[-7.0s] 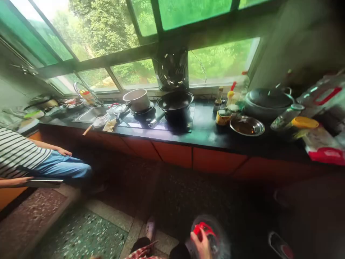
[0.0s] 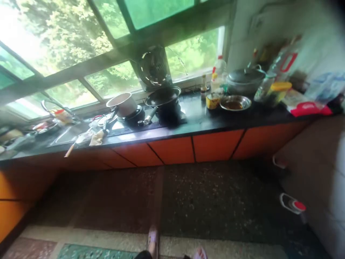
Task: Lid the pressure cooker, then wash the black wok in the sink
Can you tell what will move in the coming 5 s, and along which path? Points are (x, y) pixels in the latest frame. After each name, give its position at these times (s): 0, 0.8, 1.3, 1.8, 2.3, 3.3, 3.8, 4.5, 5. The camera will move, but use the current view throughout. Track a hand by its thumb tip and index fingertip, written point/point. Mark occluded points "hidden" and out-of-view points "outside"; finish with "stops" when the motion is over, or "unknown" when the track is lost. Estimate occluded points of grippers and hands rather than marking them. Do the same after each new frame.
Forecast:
silver pressure cooker lid with black handle: (102, 121) (102, 121) (102, 121) (102, 121) (102, 121) (102, 121) (102, 120) (89, 95) (108, 98)

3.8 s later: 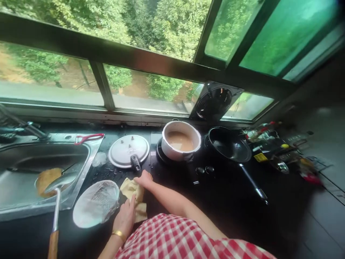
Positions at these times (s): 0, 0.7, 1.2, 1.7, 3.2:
silver pressure cooker lid with black handle: (129, 152) (158, 124) (184, 134) (182, 135) (184, 137)
left hand: (130, 209)/(134, 197) (150, 196)/(151, 187) (197, 173)/(199, 175) (199, 171)/(198, 173) (199, 170)/(196, 173)
right hand: (136, 180)/(141, 175) (183, 164)/(181, 157) (205, 165)/(203, 162) (204, 162)/(202, 159) (201, 162)/(202, 165)

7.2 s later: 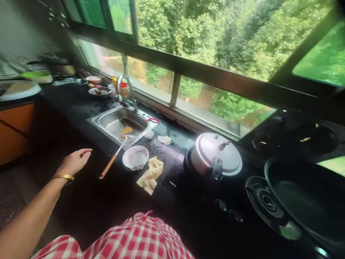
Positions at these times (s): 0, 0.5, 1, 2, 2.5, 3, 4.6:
black wok with long handle: (226, 177) (157, 147) (96, 121) (107, 109) (97, 110) (95, 112) (99, 112)
orange-yellow dish sponge: (127, 132) (127, 132) (127, 132) (126, 119) (128, 102) (130, 115) hidden
left hand: (92, 153)/(93, 151) (61, 179)/(70, 178) (49, 148)/(58, 149) (118, 114)/(120, 115) (122, 98)/(124, 99) (121, 111)/(128, 110) unknown

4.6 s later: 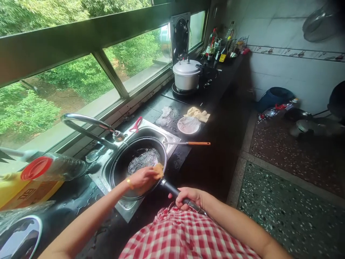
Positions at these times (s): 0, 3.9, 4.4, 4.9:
black wok with long handle: (138, 167) (134, 152) (135, 151) (137, 149)
orange-yellow dish sponge: hidden (140, 159) (123, 151) (134, 166)
right hand: (180, 202)/(171, 197) (160, 188)/(162, 179) (162, 191)/(164, 181) (162, 193)/(164, 182)

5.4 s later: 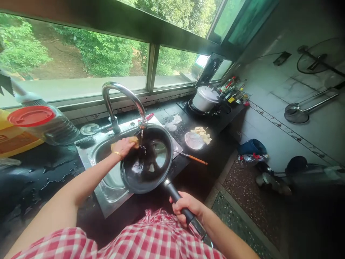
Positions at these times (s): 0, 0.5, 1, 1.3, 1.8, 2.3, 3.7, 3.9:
black wok with long handle: (147, 158) (144, 168) (151, 169) (150, 167) (153, 164) (150, 164) (150, 161) (149, 161)
orange-yellow dish sponge: (131, 142) (166, 147) (163, 143) (161, 140) (154, 185) (144, 146) (144, 180) (136, 146)
left hand: (133, 148)/(135, 147) (161, 153)/(167, 147) unknown
right hand: (177, 209)/(171, 200) (180, 215)/(172, 210) (184, 213)/(179, 210) (180, 213)/(178, 209) (179, 207)/(177, 205) (180, 214)/(175, 209) (179, 206)/(171, 203) (178, 206)/(173, 204)

